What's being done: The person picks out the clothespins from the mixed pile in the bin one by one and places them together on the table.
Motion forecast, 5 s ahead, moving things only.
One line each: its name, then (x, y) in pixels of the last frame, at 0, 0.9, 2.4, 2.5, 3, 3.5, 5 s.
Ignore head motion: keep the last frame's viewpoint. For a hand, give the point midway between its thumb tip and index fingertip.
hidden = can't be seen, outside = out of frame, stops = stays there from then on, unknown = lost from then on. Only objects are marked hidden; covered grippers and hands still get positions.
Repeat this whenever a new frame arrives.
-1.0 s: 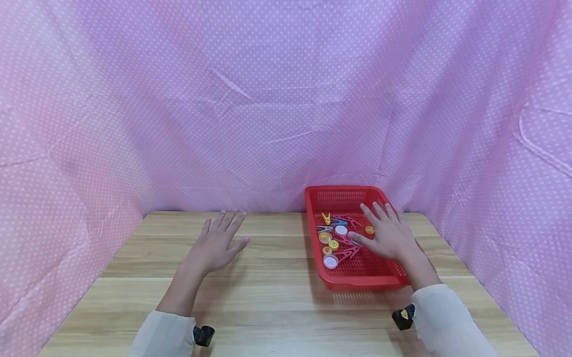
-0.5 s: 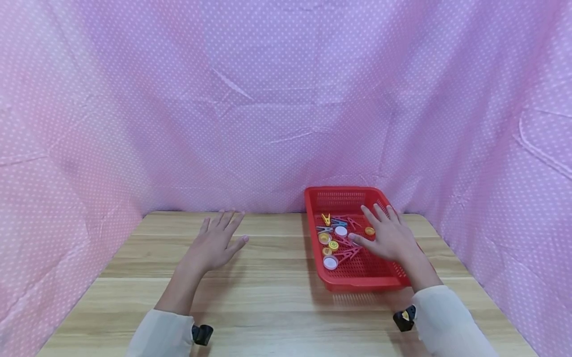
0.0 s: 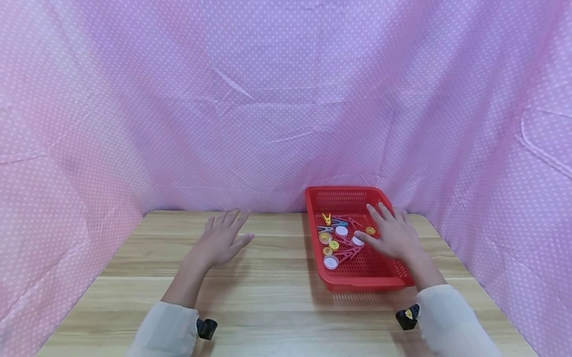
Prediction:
pink clothespin: (343, 255) (343, 255) (343, 255) (343, 255) (343, 255) (343, 255) (356, 257)
left hand: (247, 224) (282, 218) (340, 240) (342, 243) (349, 253) (349, 255) (355, 260)
right hand: (363, 221) (392, 224) (409, 230) stops

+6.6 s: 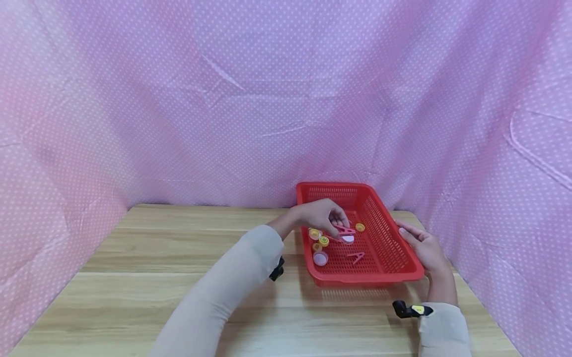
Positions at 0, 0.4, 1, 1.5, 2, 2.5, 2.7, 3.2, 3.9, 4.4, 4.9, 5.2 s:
pink clothespin: (345, 231) (327, 222) (286, 220) (245, 232) (211, 235) (182, 227) (170, 224) (155, 228) (154, 234) stops
left hand: (342, 235) (324, 228) (281, 225) (238, 236) (204, 241) (176, 233) (167, 228) (151, 233) (149, 239) (152, 223) (180, 208) (204, 204)

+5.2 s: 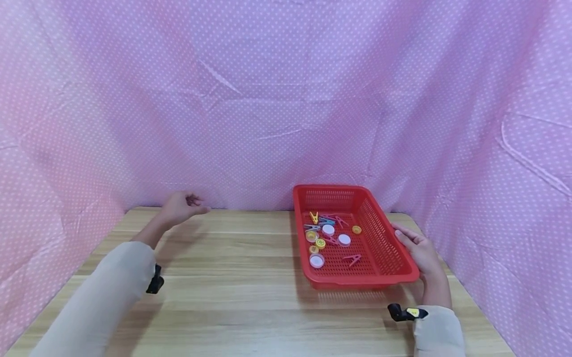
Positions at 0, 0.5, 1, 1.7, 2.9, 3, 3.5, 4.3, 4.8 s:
pink clothespin: (351, 260) (351, 260) (351, 260) (351, 260) (351, 260) (351, 260) (354, 260) (355, 261) (366, 244)
left hand: (201, 207) (244, 205) (281, 212) (327, 225) (358, 258) (358, 259) (358, 263) (355, 266) (365, 249)

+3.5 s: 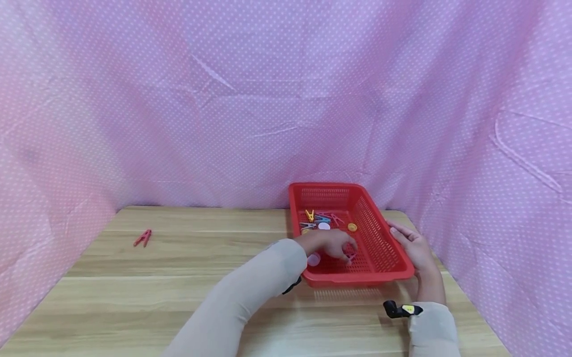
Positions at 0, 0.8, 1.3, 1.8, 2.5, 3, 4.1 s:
pink clothespin: (350, 258) (351, 259) (362, 242) (361, 227) (321, 211) (287, 210) (229, 226)
left hand: (354, 261) (351, 264) (361, 247) (363, 231) (322, 215) (288, 217) (229, 230)

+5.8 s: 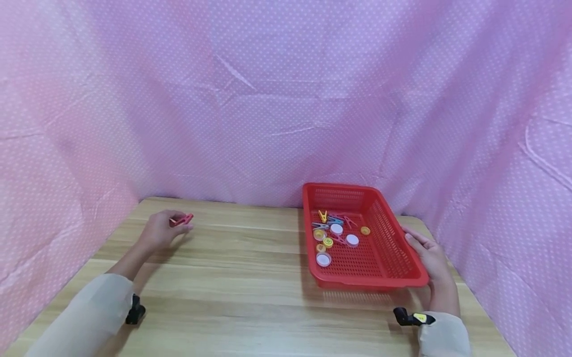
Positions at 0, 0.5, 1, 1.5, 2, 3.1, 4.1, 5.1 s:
left hand: (183, 223) (176, 217) (180, 221) (181, 227) (179, 231) (191, 218) (284, 212) (339, 229)

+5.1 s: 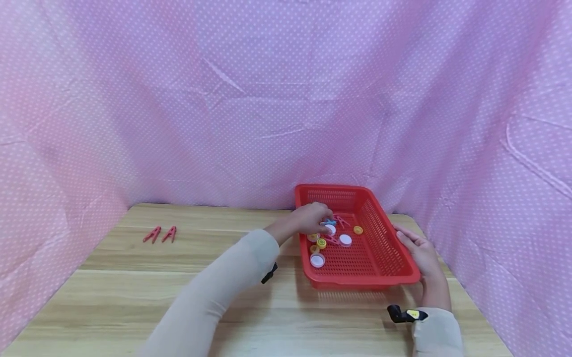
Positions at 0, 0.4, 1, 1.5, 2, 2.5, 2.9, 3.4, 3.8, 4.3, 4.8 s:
pink clothespin: (332, 240) (332, 240) (332, 240) (336, 242) (337, 253) (337, 253) (337, 256) (346, 252) (350, 246) (346, 232) (329, 224)
left hand: (332, 229) (335, 237) (336, 241) (334, 244) (340, 252) (336, 254) (335, 259) (342, 255) (350, 253) (348, 239) (331, 231)

